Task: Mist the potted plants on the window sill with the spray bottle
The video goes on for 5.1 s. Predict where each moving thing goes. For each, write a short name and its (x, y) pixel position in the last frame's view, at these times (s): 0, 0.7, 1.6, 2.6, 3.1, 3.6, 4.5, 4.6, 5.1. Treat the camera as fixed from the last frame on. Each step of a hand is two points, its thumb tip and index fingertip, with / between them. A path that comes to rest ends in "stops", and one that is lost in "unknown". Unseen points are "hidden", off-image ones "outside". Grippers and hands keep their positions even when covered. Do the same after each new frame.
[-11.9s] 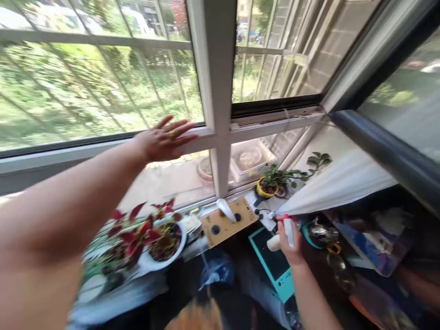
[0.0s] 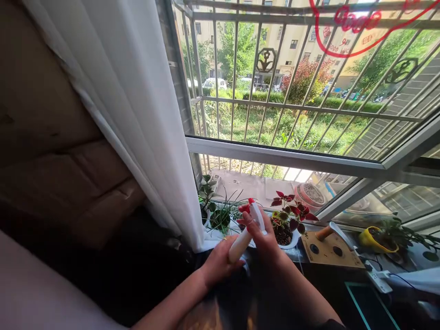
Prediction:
white spray bottle with red nozzle: (244, 238) (257, 257) (255, 263) (279, 246) (274, 240) (253, 231) (247, 234) stops
white curtain: (141, 115) (141, 115) (141, 115) (181, 184) (180, 192) (166, 186) (155, 185) (156, 186) (154, 180)
left hand: (245, 264)/(243, 238) (228, 258)/(233, 238) (192, 219)/(191, 216) (222, 247)/(221, 233) (224, 244)/(218, 244) (222, 244)/(217, 244) (221, 239)/(216, 236) (221, 241)/(217, 240) (222, 243)/(217, 242)
right hand: (245, 214)/(244, 206) (252, 236)/(250, 224) (245, 247)/(242, 240) (271, 238)/(268, 234) (267, 234)/(264, 231) (245, 228)/(242, 225) (239, 229)/(235, 226) (239, 229)/(235, 226) (236, 228)/(236, 232)

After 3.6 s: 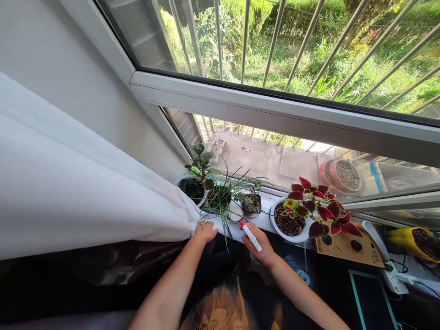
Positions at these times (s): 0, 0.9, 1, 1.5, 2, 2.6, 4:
white spray bottle with red nozzle: (253, 243) (245, 237) (245, 237) (244, 236) (246, 238) (249, 239) (249, 234)
white curtain: (82, 188) (64, 182) (66, 184) (46, 176) (43, 172) (52, 176) (43, 176)
left hand: (217, 228)/(212, 225) (217, 222)/(212, 215) (216, 224)/(213, 220) stops
right hand: (243, 237)/(239, 229) (235, 229)/(231, 221) (235, 227)/(232, 221) (233, 224)/(232, 226) (236, 226)/(236, 229) (240, 228)/(241, 232) (241, 218)/(242, 218)

